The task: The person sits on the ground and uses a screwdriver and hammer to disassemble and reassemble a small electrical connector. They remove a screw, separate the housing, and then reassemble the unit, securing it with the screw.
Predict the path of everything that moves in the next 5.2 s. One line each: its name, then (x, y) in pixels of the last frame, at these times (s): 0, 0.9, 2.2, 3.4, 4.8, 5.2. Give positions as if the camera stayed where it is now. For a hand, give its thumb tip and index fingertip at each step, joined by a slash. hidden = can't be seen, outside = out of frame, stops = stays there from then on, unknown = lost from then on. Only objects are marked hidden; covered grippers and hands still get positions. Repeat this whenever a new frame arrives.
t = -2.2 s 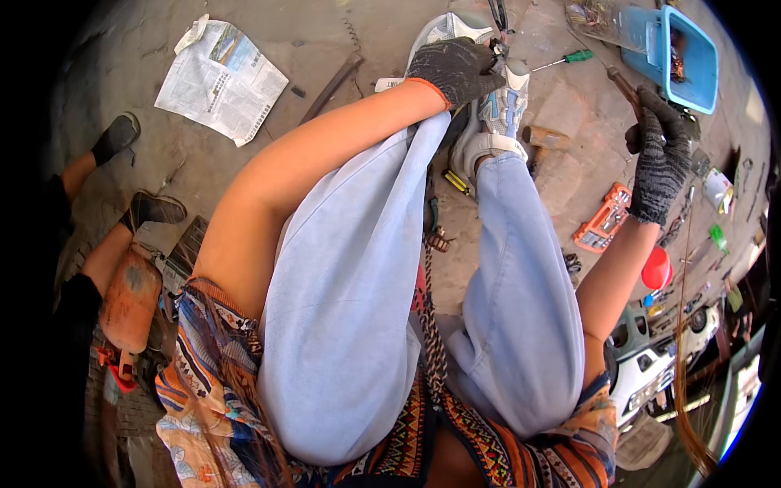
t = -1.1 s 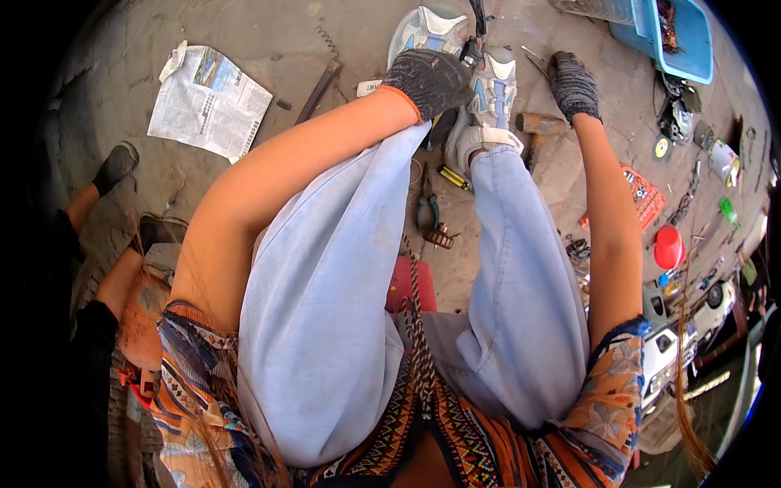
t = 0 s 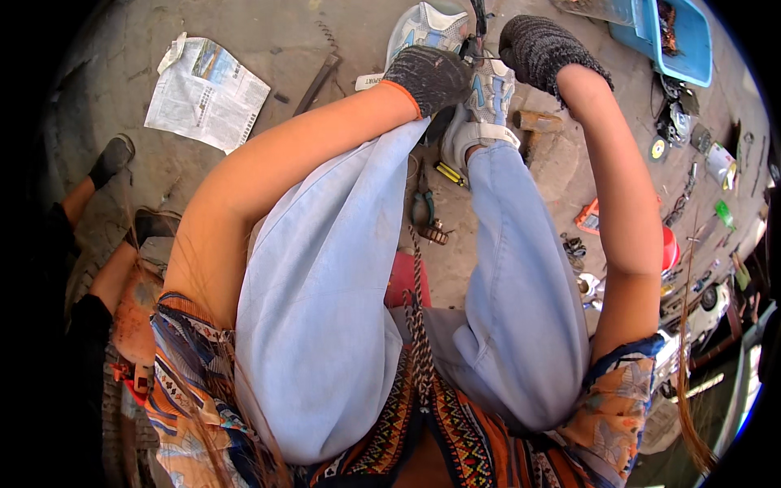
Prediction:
green-handled screwdriver: (495, 57) (511, 70) (538, 87) stops
large wooden-handled screwdriver: (530, 56) (530, 56) (530, 56) (574, 79) (495, 71) (495, 61)
left hand: (463, 90)/(451, 80) (448, 86)/(449, 83) (472, 67)/(464, 43) (466, 54)/(462, 41) (469, 77)/(460, 45) (469, 78)/(461, 46)
right hand: (508, 52)/(511, 50) (524, 78)/(522, 71) (565, 101)/(575, 91) (570, 99)/(579, 96) (539, 99)/(530, 71) (549, 86)/(526, 63)

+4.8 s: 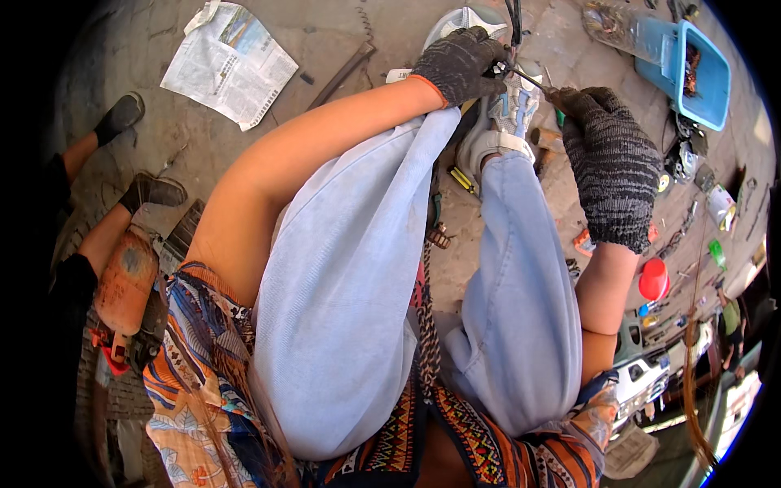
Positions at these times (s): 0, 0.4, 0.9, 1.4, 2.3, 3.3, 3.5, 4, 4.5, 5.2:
large wooden-handled screwdriver: (545, 89) (542, 77) (533, 87) (544, 96) (549, 91) (556, 54) (574, 53) hidden hidden (624, 45)
electrical connector with black cable: (504, 63) (506, 65) (509, 65) (504, 64) (507, 63) (513, 48) (514, 52) (516, 62) stops
left hand: (505, 89)/(501, 57) (504, 89)/(502, 57) (507, 89)/(508, 57) (506, 89)/(503, 56) (513, 85)/(510, 55) (524, 68)/(505, 42) (546, 50)/(560, 23) (595, 41)/(603, 37) (583, 57)/(601, 47) (570, 54)/(576, 46)
right hand: (574, 123)/(570, 95) (587, 113)/(569, 87) (583, 161)/(560, 118) (574, 149)/(556, 123) (563, 138)/(553, 112) (583, 52)/(580, 44) (565, 13)/outside outside outside (520, 193)/(528, 188)

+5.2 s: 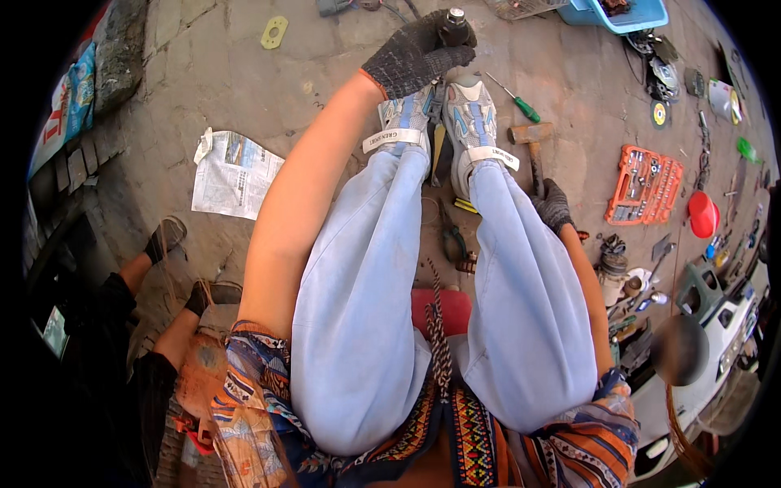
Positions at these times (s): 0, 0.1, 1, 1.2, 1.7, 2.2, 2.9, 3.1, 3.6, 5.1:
large wooden-handled screwdriver: (453, 29) (450, 29) (481, 35) (483, 32) (461, 43) (443, 26) (410, 33) (413, 31) (422, 44) (413, 56)
rusty club hammer: (536, 163) (537, 161) (702, 130) (597, 86) (579, 62) (583, 92) (539, 140) (538, 143) (511, 152) (511, 152)
left hand: (467, 56)/(467, 46) (466, 58)/(469, 39) (487, 59)/(488, 37) (484, 48)/(489, 26) (473, 60)/(473, 41) (464, 48)/(462, 37) (406, 14)/(407, 12) (411, 9)/(411, 8) (434, 64)/(422, 56) (435, 80)/(427, 75)
right hand: (529, 195)/(536, 187) (536, 191)/(528, 193) (638, 149)/(603, 154) (611, 106)/(590, 156) (595, 91)/(572, 140) (593, 124)/(577, 150) (541, 159)/(534, 175) (538, 165)/(541, 178) (541, 141)/(549, 137) (502, 105)/(505, 100)

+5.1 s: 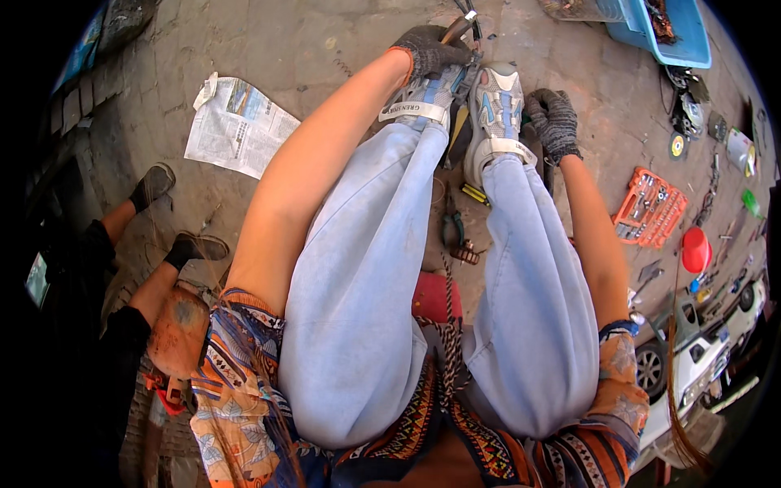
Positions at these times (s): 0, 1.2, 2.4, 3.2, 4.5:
green-handled screwdriver: hidden hidden (486, 71) (501, 47) (492, 63)
right hand: (531, 101)/(534, 97) (484, 64)/(487, 49) (521, 84)/(515, 68) (539, 51)/(533, 38) (523, 65)/(522, 53)

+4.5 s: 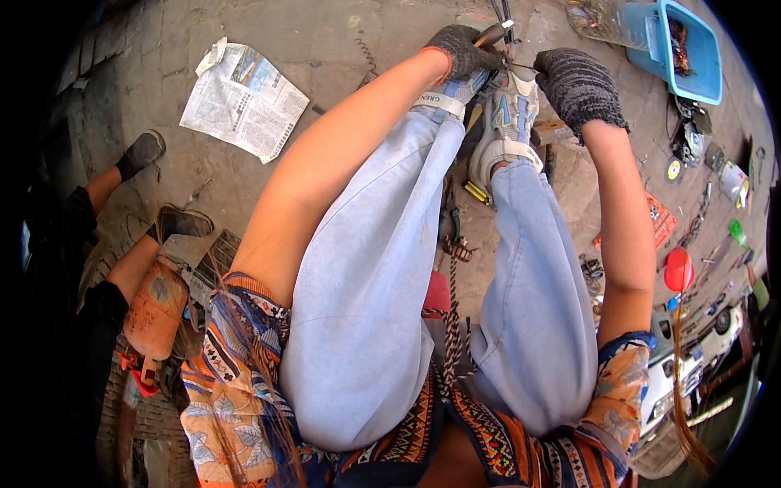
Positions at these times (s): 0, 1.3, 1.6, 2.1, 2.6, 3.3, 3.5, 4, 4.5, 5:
green-handled screwdriver: (530, 68) (545, 54) (555, 70) (588, 86) stops
large wooden-handled screwdriver: (488, 37) (486, 36) (486, 36) (469, 24) (518, 30) (514, 26) (515, 13) (516, 14) (526, 19) (530, 18)
left hand: (500, 66)/(490, 57) (499, 66)/(486, 59) (501, 66)/(488, 60) outside outside/(526, 9) (532, 1)/(520, 6) (548, 15)/(538, 17) (540, 18)/(530, 13) (538, 41)/(538, 32) (541, 40)/(539, 31)
right hand: (544, 73)/(544, 61) (550, 74)/(545, 63) (556, 84)/(557, 76) (579, 112)/(598, 102) (536, 175)/(548, 177) (535, 177)/(545, 181) (535, 178)/(545, 182) unknown

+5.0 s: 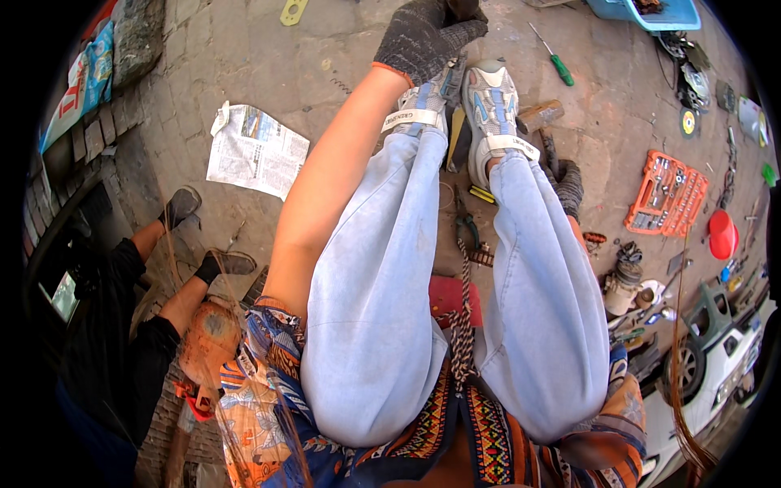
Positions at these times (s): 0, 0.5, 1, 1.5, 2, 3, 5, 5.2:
large wooden-handled screwdriver: (461, 12) (463, 11) (460, 11) (447, 18) (447, 6) (490, 4) outside outside
rusty club hammer: (548, 142) (548, 142) (546, 143) (551, 156) (548, 156) (618, 138) (575, 157) (535, 142)
left hand: (479, 28)/(475, 21) (480, 28)/(473, 24) (473, 27)/(469, 23) (462, 28)/(461, 25) (470, 35)/(469, 30) (498, 27)/(488, 4) (458, 16)/(452, 2) (470, 22)/(456, 2)
right hand: (545, 168)/(556, 170) (546, 172)/(557, 168) (543, 174)/(554, 170) (543, 183)/(548, 185) (538, 181)/(540, 186) (615, 167)/(596, 177) (569, 167)/(581, 176) (552, 103)/(583, 80)

